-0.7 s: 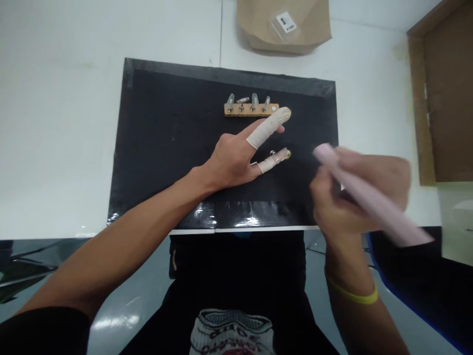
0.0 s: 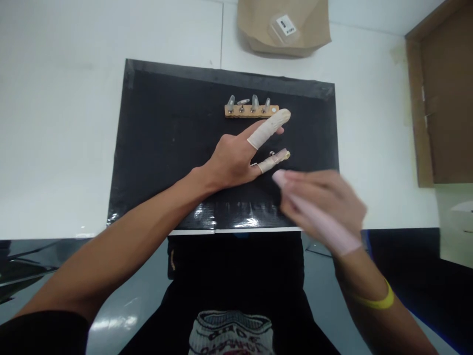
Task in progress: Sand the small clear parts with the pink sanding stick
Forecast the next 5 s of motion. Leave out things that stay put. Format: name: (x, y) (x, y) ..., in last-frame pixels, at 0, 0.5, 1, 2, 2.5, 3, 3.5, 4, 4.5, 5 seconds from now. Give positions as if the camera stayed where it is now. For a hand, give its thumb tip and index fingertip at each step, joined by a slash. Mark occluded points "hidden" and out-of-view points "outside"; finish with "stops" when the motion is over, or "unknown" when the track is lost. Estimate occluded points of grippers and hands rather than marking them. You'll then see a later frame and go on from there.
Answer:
pink sanding stick: (316, 213) (328, 206) (332, 218) (319, 203) (317, 202) (336, 187) (331, 183) (315, 199) (258, 239) (261, 242)
clear nail tip on small metal holder: (280, 155) (280, 159) (281, 158) (280, 158) (280, 157) (280, 157) (280, 157) (280, 155) (279, 156) (274, 140)
left hand: (278, 157)/(281, 122) (278, 159)/(285, 118) (280, 159)/(288, 119) (278, 158)/(285, 120) (279, 159)/(286, 122) (278, 157)/(284, 120) (278, 158)/(285, 123) (279, 160)/(285, 124) (275, 158)/(283, 121) (272, 141)/(275, 92)
right hand: (282, 191)/(281, 185) (278, 197)/(267, 186) (282, 199)/(279, 192) (287, 192)/(281, 184) (288, 190)/(283, 181) (306, 177)/(304, 160) (302, 175)/(303, 157) (290, 183)/(289, 172) (253, 216)/(242, 217) (253, 229)/(242, 222)

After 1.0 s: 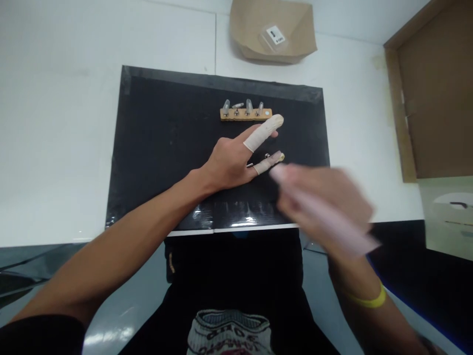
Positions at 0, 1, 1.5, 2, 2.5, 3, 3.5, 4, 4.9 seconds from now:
pink sanding stick: (322, 210) (310, 198) (308, 197) (325, 182) (321, 179) (307, 194) (255, 235) (259, 239) (263, 217)
clear nail tip on small metal holder: (275, 158) (275, 158) (274, 157) (273, 156) (274, 156) (273, 155) (273, 155) (268, 140) (271, 141)
left hand: (274, 159)/(280, 121) (272, 158)/(277, 121) (273, 159)/(278, 123) (272, 157)/(277, 122) (272, 158)/(277, 125) (273, 159)/(278, 125) (270, 157)/(276, 122) (266, 141)/(267, 96) (264, 142)/(253, 83)
right hand: (276, 196)/(273, 188) (281, 189)/(275, 182) (282, 187)/(277, 179) (298, 174)/(295, 158) (294, 173)/(295, 155) (284, 181)/(282, 169) (250, 214)/(239, 214) (250, 227)/(239, 220) (253, 221)/(242, 216)

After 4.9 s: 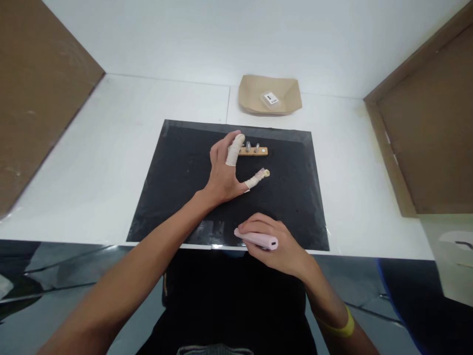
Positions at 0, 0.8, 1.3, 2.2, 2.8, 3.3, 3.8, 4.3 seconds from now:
pink sanding stick: (256, 238) (253, 231) (245, 239) (239, 230) (236, 228) (236, 230) (242, 230) (249, 236)
clear nail tip on small metal holder: (262, 174) (259, 162) (266, 155) (268, 151) stops
left hand: (261, 173)/(247, 136) (261, 167)/(229, 127) (263, 160)/(236, 114) (274, 155)/(237, 113) (273, 150)/(234, 114) (264, 164)/(225, 118) (195, 180)/(227, 167) (206, 186)/(245, 178)
right hand: (248, 241)/(238, 234) (268, 248)/(255, 245) (264, 253)/(250, 249) (260, 246)/(241, 239) (259, 248)/(237, 238) (257, 248)/(239, 240) (262, 249)/(244, 245) (270, 251)/(251, 250)

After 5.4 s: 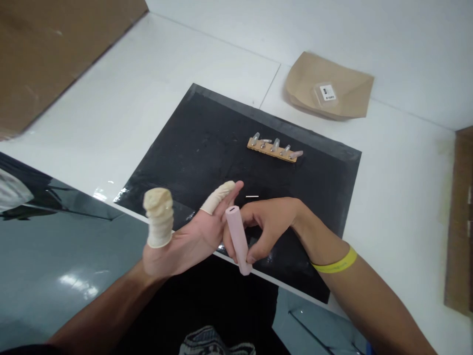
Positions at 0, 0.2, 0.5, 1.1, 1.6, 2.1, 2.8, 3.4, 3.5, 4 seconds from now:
pink sanding stick: (239, 240) (236, 236) (235, 237) (233, 237) (233, 238) (233, 233) (240, 226) (310, 233) (301, 239) (303, 283)
clear nail tip on small metal holder: (256, 138) (256, 138) (256, 138) (256, 138) (257, 139) (256, 139) (248, 137) (248, 144) (246, 156) (235, 198)
left hand: (144, 197)/(240, 185) (160, 195)/(224, 168) (249, 166)/(244, 135) (255, 149)/(257, 142) (251, 146)/(257, 142) (252, 145)/(256, 144) (248, 143)/(253, 139) (250, 148)/(248, 123) (250, 161)/(246, 128) (245, 194)/(250, 188)
right hand: (253, 273)/(234, 258) (247, 269)/(231, 255) (245, 270)/(230, 254) (253, 279)/(226, 253) (257, 280)/(225, 251) (250, 276)/(226, 247) (230, 252)/(226, 235) (272, 229)/(282, 218) (264, 233)/(278, 224) (259, 257)/(273, 258)

